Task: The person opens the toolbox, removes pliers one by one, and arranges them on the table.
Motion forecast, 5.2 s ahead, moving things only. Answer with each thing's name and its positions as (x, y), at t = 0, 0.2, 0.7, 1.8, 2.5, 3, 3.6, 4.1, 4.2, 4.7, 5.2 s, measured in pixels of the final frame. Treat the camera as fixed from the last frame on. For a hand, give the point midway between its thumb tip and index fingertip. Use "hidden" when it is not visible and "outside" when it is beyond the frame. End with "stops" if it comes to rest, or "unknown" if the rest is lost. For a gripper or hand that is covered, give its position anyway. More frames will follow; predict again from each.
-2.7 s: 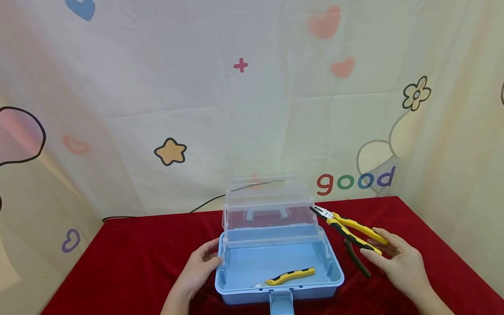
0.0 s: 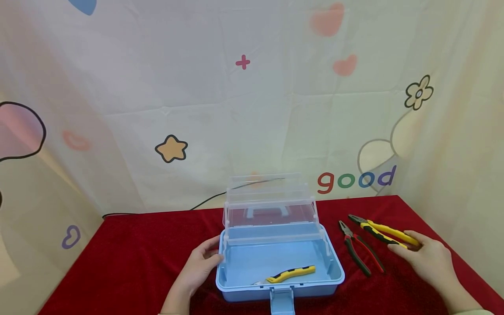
yellow and black combination pliers: (382, 231) (383, 233) (384, 233) (382, 236) (379, 240) stops
right hand: (389, 233) (389, 233) (391, 233) (390, 240) (385, 250) (383, 256) stops

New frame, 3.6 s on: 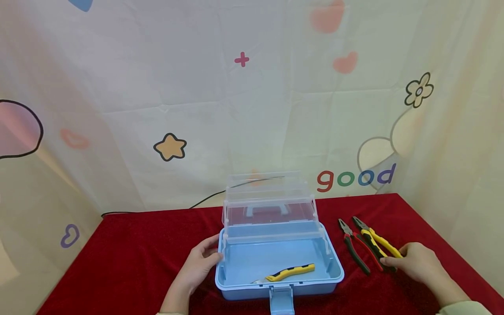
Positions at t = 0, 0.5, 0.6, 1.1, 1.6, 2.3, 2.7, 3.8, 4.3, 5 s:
right hand: (381, 255) (380, 256) (381, 255) (381, 253) (380, 252) (377, 248) (373, 244) (351, 238) (342, 239) (334, 241)

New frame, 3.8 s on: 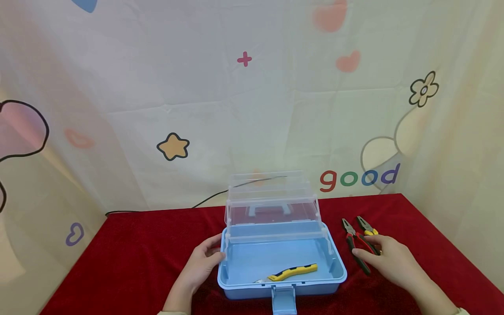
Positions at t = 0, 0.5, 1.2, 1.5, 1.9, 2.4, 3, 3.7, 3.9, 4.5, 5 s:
right hand: (354, 239) (344, 239) (336, 241) (333, 241) (326, 243) (314, 246) (303, 252) (300, 262) (300, 264) (302, 268) (297, 266)

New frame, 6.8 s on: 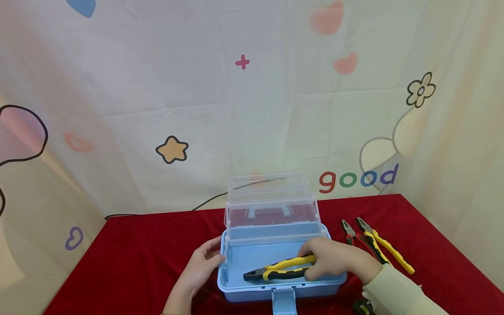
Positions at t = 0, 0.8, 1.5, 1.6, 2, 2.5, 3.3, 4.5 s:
yellow and black cutting pliers: (281, 270) (283, 274) (282, 273) (282, 273) (283, 271) (282, 270) (287, 259) (307, 234)
right hand: (301, 263) (301, 271) (299, 266) (298, 264) (298, 261) (300, 260) (307, 252) (330, 233)

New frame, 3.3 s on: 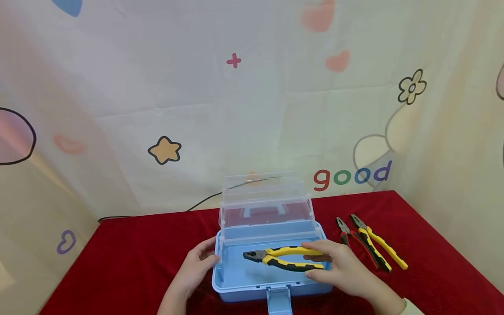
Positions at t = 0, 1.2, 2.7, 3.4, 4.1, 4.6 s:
yellow and black cutting pliers: (282, 258) (302, 232) (328, 214) (352, 210) (368, 213) (376, 215)
right hand: (302, 251) (324, 231) (347, 217) (367, 213) (379, 216) (384, 218)

